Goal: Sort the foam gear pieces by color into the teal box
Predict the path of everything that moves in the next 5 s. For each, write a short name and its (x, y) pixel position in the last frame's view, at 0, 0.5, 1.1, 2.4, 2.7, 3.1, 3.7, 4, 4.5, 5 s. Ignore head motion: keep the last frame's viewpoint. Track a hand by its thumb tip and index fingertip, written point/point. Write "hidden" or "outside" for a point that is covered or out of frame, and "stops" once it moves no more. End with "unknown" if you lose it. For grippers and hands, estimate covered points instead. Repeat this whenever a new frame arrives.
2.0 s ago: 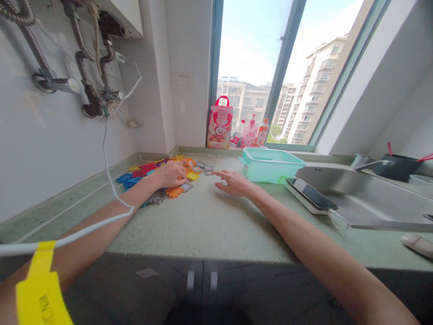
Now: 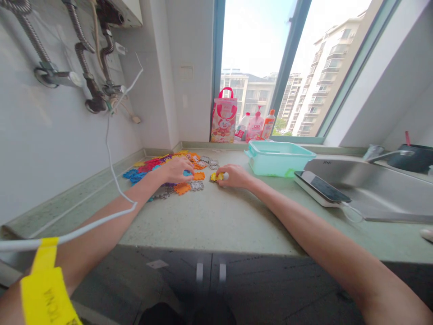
yellow foam gear piece: (215, 178) (214, 169) (212, 180) hidden hidden hidden hidden hidden (217, 179) (224, 171)
orange foam gear piece: (199, 176) (211, 181) stops
gray foam gear piece: (197, 186) (197, 186) (200, 177) (209, 179) (211, 179) (213, 181) (216, 178) (214, 178) (209, 178) (207, 174)
left hand: (193, 177)/(194, 177) (199, 179)/(196, 177) (200, 181)/(200, 174) (202, 184)/(204, 175) (207, 187)/(203, 181) (206, 178)/(201, 175) (176, 163)/(170, 164) (202, 180)/(207, 174) (206, 186)/(209, 175) (201, 182)/(204, 168)
right hand: (219, 181)/(217, 177) (217, 175)/(215, 171) (215, 186)/(211, 178) (214, 185)/(210, 176) (215, 187)/(210, 174) (214, 187)/(207, 179) (216, 185)/(212, 176) (216, 187)/(211, 171) (214, 188)/(210, 170) (225, 178)/(220, 163)

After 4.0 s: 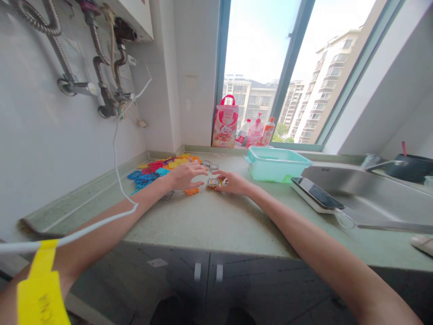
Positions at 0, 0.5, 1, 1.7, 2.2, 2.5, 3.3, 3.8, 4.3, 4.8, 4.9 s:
yellow foam gear piece: hidden (217, 184) (224, 176) (211, 179) (202, 181) hidden hidden (188, 181) stops
orange foam gear piece: (211, 185) (211, 185) (211, 185) (211, 185) (211, 185) (211, 185) (194, 178) (206, 184) stops
gray foam gear piece: (214, 182) (210, 182) (208, 178) (211, 182) (217, 178) (227, 170) (219, 182) (221, 183) (222, 183) (222, 183) hidden
gray foam gear piece: (166, 196) (166, 196) (166, 196) (166, 196) (166, 196) (166, 196) (166, 196) (166, 196) (166, 196) (190, 198) (202, 197)
left hand: (203, 184)/(208, 178) (206, 190)/(210, 179) (202, 186)/(205, 173) (207, 190)/(208, 181) (210, 186)/(209, 183) (213, 197)/(218, 188) (198, 179)/(191, 179) (165, 166)/(167, 165) (163, 158)/(165, 159) (183, 165)/(184, 163) (193, 170)/(194, 163)
right hand: (216, 191)/(212, 175) (214, 192)/(210, 175) (225, 182)/(220, 168) (215, 177)/(212, 177) (220, 178)/(216, 175) (230, 171)/(227, 168) (223, 179)/(220, 178) (227, 182)/(223, 182) (188, 202)/(180, 188) (189, 203)/(184, 199) (201, 201)/(195, 197)

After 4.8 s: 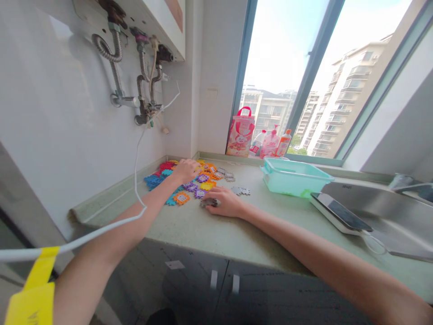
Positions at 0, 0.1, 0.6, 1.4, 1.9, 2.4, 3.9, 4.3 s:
gray foam gear piece: (210, 202) (220, 202) (237, 196) stops
left hand: (201, 169)/(201, 168) (210, 175)/(210, 168) (200, 180)/(198, 170) (203, 174)/(202, 168) (202, 174)/(201, 171) (214, 170)/(213, 164) (208, 177)/(205, 174) (216, 174)/(217, 167)
right hand: (208, 208)/(202, 203) (219, 207)/(213, 201) (235, 201)/(233, 199) stops

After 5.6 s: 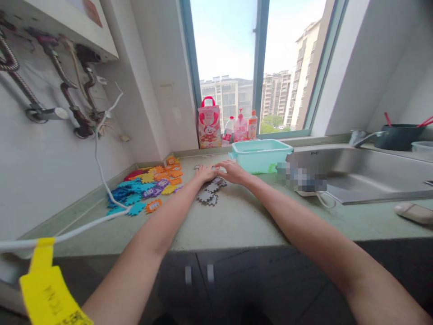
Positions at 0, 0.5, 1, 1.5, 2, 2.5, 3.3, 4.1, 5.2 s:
left hand: (220, 168)/(214, 165) (199, 172)/(200, 170) (196, 174)/(203, 165) (202, 178)/(205, 179) (194, 184)/(190, 181) (197, 191)/(197, 185) (194, 203)/(198, 195) (201, 183)/(195, 180) (199, 186)/(196, 178)
right hand: (217, 172)/(214, 168) (215, 173)/(213, 170) (216, 174)/(216, 177) (212, 180)/(214, 180) (211, 180)/(212, 180) (209, 186)/(209, 184) (215, 170)/(214, 170) (215, 179)/(217, 176) (213, 186)/(218, 181)

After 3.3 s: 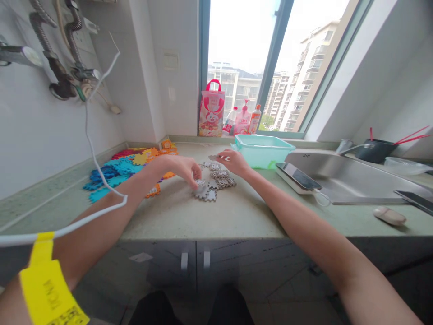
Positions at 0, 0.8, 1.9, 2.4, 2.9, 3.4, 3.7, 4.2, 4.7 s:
left hand: (195, 191)/(198, 183) (200, 171)/(193, 168) (199, 173)/(195, 165) (209, 169)/(210, 162) (204, 170)/(203, 166) (209, 169)/(206, 163) (211, 173)/(210, 164) (210, 181)/(209, 158) (209, 180)/(208, 162)
right hand: (216, 160)/(215, 160) (214, 169)/(216, 166) (214, 175)/(218, 171) (214, 175)/(215, 170) (213, 176)/(213, 170) (217, 172)/(219, 167) (218, 166)/(218, 161) (212, 172)/(208, 165) (212, 176)/(208, 166)

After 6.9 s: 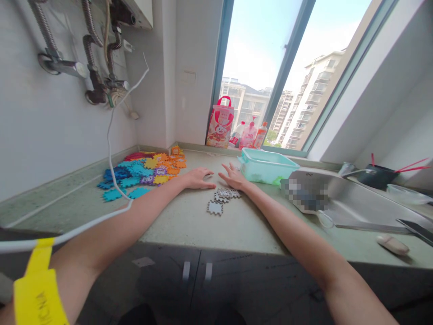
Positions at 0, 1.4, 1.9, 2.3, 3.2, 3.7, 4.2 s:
gray foam gear piece: (215, 208) (215, 208) (215, 208) (215, 208) (215, 208) (211, 210) (224, 173)
bunch of gray foam gear pieces: (227, 194) (228, 192) (226, 192) (223, 184) (218, 181) (218, 185) (218, 185)
left hand: (216, 187)/(214, 175) (223, 195)/(224, 187) (222, 199)/(226, 187) (219, 189)/(218, 180) (215, 193)/(220, 172) (204, 180)/(214, 177) (206, 177)/(211, 174)
right hand: (219, 174)/(222, 165) (242, 189)/(236, 181) (238, 200)/(229, 188) (231, 187)/(231, 182) (217, 189)/(216, 181) (213, 220)/(212, 209) (220, 180)/(218, 172)

